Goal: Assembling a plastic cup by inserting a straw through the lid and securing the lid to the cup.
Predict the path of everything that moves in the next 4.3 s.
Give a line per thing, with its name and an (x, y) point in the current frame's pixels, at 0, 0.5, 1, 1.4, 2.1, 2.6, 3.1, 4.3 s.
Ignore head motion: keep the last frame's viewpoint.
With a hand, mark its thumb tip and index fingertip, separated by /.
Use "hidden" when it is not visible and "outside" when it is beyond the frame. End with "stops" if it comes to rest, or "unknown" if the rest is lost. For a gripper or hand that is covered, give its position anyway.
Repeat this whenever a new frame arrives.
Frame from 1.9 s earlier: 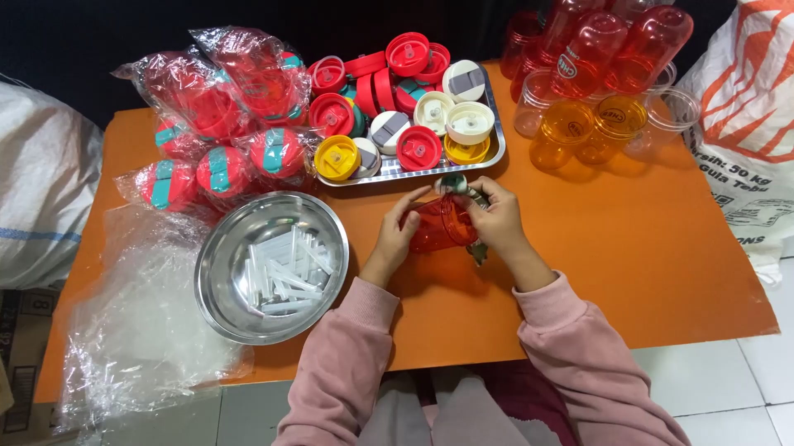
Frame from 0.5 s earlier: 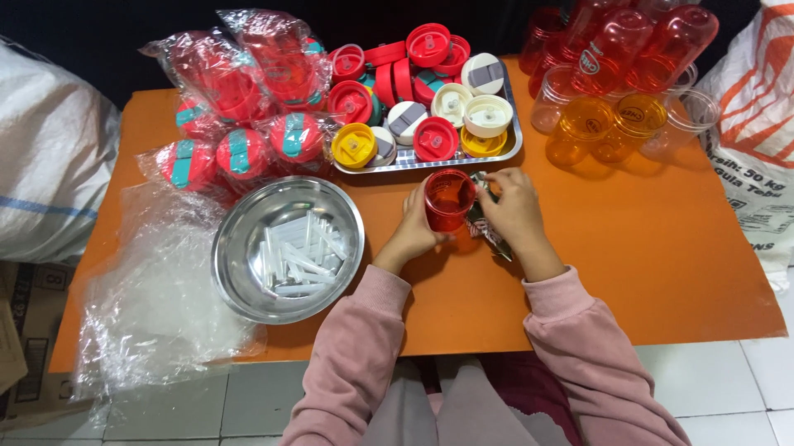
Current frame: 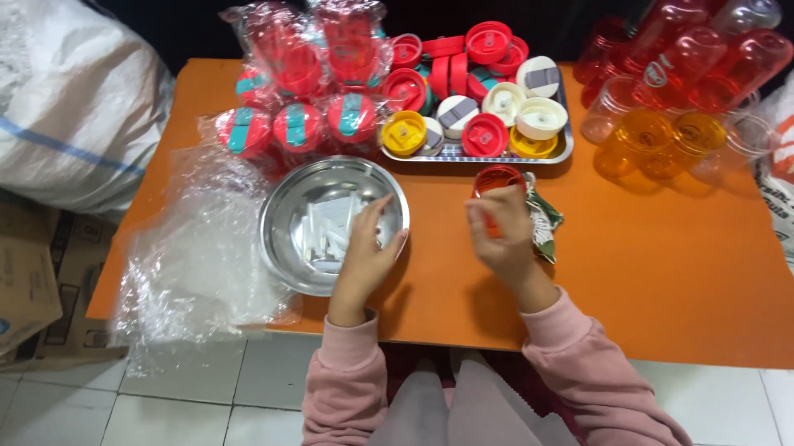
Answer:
green and white patterned cloth: (541, 219) (541, 219) (541, 219) (541, 219) (541, 219) (541, 219) (544, 196) (552, 163)
translucent white straw: hidden hidden hidden hidden (378, 208) (469, 149) (499, 134) (515, 171)
left hand: (405, 234)/(393, 195) (349, 268)/(313, 222) (340, 255)/(330, 214) (349, 236)/(323, 201) (369, 204)/(376, 194) (474, 166)/(479, 152) (501, 153)/(503, 132) (513, 178)/(519, 168)
right hand: (473, 208)/(468, 204) (357, 256)/(351, 223) (343, 253)/(336, 229) (346, 224)/(343, 217) (390, 223)/(383, 215) (554, 201)/(563, 172) (542, 193)/(543, 174) (559, 169)/(538, 160)

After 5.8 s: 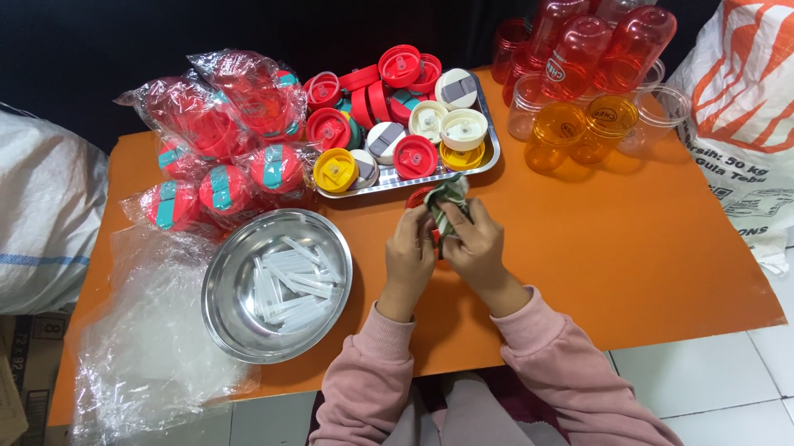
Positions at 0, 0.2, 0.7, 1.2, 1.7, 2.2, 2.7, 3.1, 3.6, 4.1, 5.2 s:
green and white patterned cloth: (447, 206) (454, 204) (448, 211) (444, 213) (444, 213) (469, 217) (455, 223) (455, 223) (446, 213) (438, 222) (463, 208)
translucent white straw: hidden hidden hidden (425, 227) (424, 226) (445, 232) (413, 204) (426, 201) (421, 226) hidden (426, 224)
left hand: (428, 219)/(432, 207) (432, 220)/(434, 207) (427, 224)/(436, 216) (416, 222)/(430, 242) (410, 222)/(426, 245) (429, 233)/(440, 251) (426, 222)/(444, 217) (424, 218)/(433, 212) (426, 222)/(434, 217) (406, 222)/(421, 237) (424, 218)/(429, 204)
right hand: (463, 222)/(439, 201) (460, 223)/(443, 201) (451, 221)/(438, 208) (447, 220)/(430, 208) (447, 219)/(431, 208) (469, 223)/(459, 205) (450, 237)/(442, 220) (446, 243)/(438, 221) (456, 223)/(423, 211) (444, 234)/(418, 223) (455, 222)/(441, 202)

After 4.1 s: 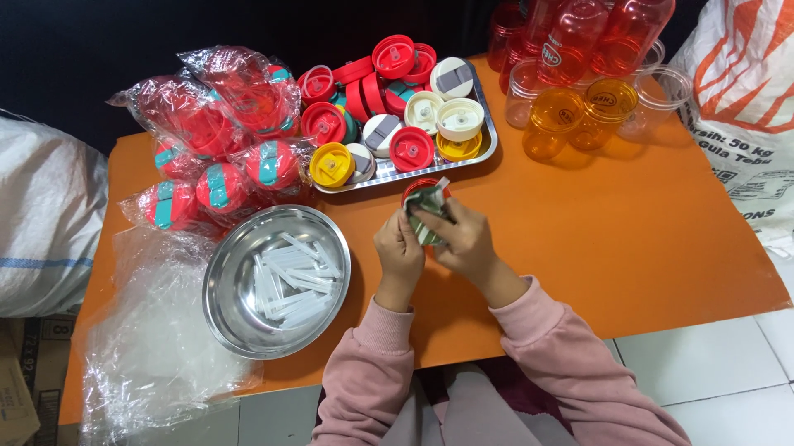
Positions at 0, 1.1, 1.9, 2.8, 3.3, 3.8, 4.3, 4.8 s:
green and white patterned cloth: (428, 213) (458, 197) (476, 193) (400, 205) (433, 214) (402, 212) (413, 211) (408, 215)
translucent white straw: hidden (421, 216) (424, 195) (425, 221) (427, 217) (432, 214) (421, 211) (428, 210)
left hand: (401, 215)/(417, 229) (418, 210)/(422, 196) (405, 214)/(414, 203) (407, 221)/(428, 251) (395, 221)/(418, 249) (417, 221)/(424, 249) (418, 214)/(430, 214) (421, 213)/(427, 212)
right hand: (439, 225)/(412, 215) (450, 213)/(435, 193) (478, 203)/(466, 182) (455, 208)/(432, 194) (460, 213)/(460, 195) (466, 204)/(446, 182) (458, 209)/(434, 195) (458, 207)/(442, 189)

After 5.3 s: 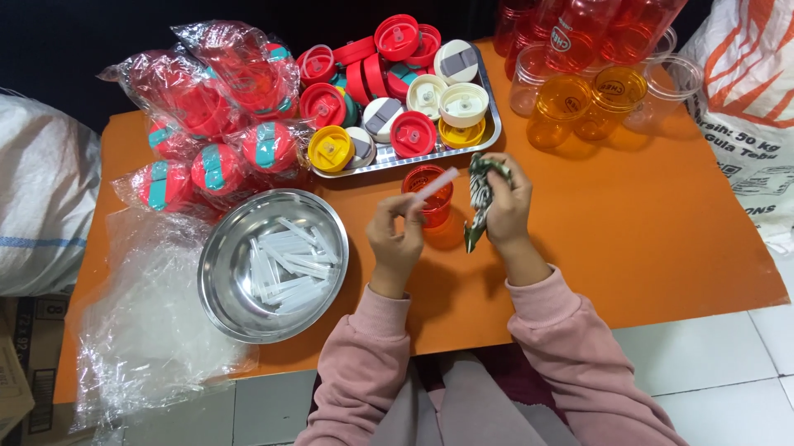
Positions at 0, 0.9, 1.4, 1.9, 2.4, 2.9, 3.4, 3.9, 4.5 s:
green and white patterned cloth: (481, 196) (454, 246) (420, 194) (420, 194) (420, 194) (420, 194) (420, 194) (420, 194) (458, 172)
translucent white straw: (433, 187) (407, 230) stops
red lid with teal flap: (413, 134) (413, 134) (413, 134) (410, 125) (407, 106) (397, 128) (395, 163) (372, 169) (373, 173)
left hand: (422, 202)/(417, 200) (398, 204)/(396, 210) (392, 155)/(393, 147) (393, 146)/(398, 134) (394, 149)/(396, 125) (383, 163)/(365, 151) (372, 167)/(381, 135) (334, 167)/(373, 127) (330, 173)/(375, 131)
right hand: (489, 173)/(476, 163) (460, 180)/(462, 175) (442, 153)/(429, 147) (446, 154)/(428, 143) (444, 128)/(425, 119) (436, 154)/(419, 149) (406, 192)/(405, 179) (471, 152)/(463, 141) (482, 170)/(481, 135)

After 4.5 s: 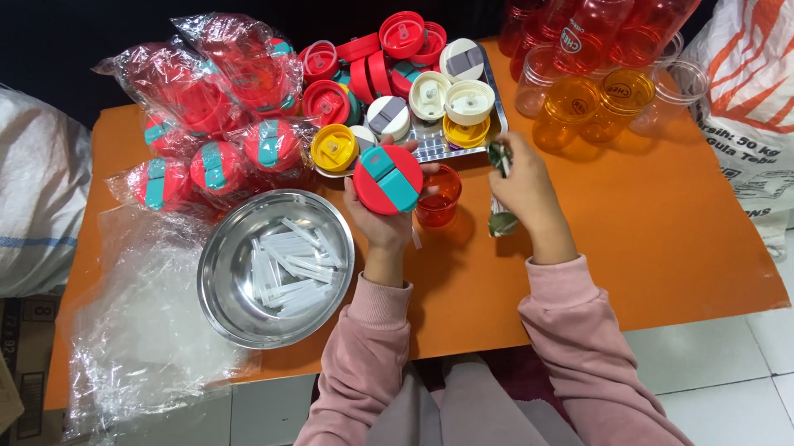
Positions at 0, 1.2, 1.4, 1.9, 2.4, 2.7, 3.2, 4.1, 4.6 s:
green and white patterned cloth: (500, 188) (457, 183) (412, 203) (406, 217) (402, 220) (433, 216) (441, 210) (441, 215) (446, 225)
red lid with teal flap: (388, 180) (424, 199) (403, 185) (384, 189) (369, 190) (399, 195) (410, 198) (417, 195) (429, 200)
left hand: (343, 178)/(390, 136) (415, 196)/(435, 160) (382, 186)/(409, 146) (356, 187)/(396, 153) (349, 179)/(387, 154) (370, 174)/(406, 156) (403, 197)/(436, 176) (407, 213)/(429, 170) (424, 219)/(443, 172)
right hand: (496, 175)/(495, 140) (436, 221)/(437, 166) (399, 257)/(393, 202) (392, 264)/(382, 216) (388, 263)/(375, 224) (419, 232)/(413, 192) (410, 249)/(407, 211) (422, 239)/(425, 204) (437, 238)/(444, 207)

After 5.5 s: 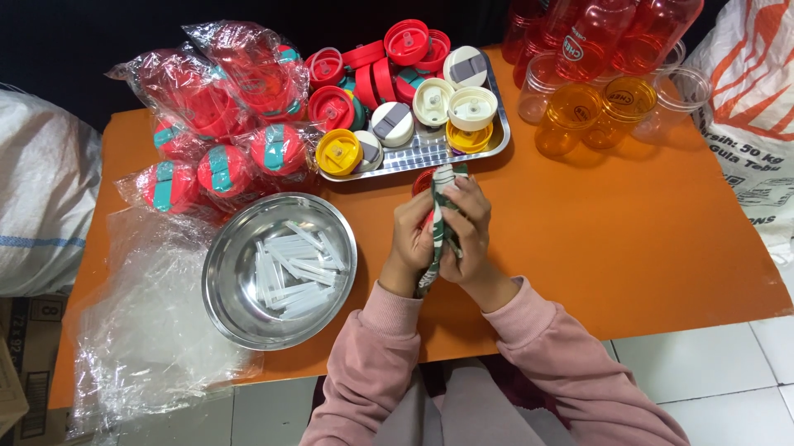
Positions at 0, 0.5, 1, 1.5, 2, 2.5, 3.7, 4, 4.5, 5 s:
green and white patterned cloth: (442, 216) (437, 217) (421, 212) (415, 212) (423, 224) (421, 213) (425, 191) (407, 204) (444, 227) (450, 233)
red lid with teal flap: (429, 218) (426, 218) (414, 187) (389, 191) (399, 197) (399, 203) (389, 198) (387, 196) (422, 217) (436, 200)
left hand: (436, 225)/(454, 199) (429, 222)/(447, 189) (396, 206)/(429, 160) (335, 194)/(382, 147) (358, 184)/(398, 150) (367, 188)/(400, 160) (388, 195)/(413, 169) (356, 185)/(391, 154) (390, 205)/(438, 210) (405, 206)/(434, 177)
right hand: (443, 239)/(438, 209) (440, 237)/(434, 213) (417, 248)/(399, 224) (419, 242)/(401, 212) (428, 242)/(427, 200) (426, 234)/(421, 195) (408, 245)/(397, 212) (404, 240)/(392, 214) (440, 232)/(474, 186) (464, 233)/(465, 202)

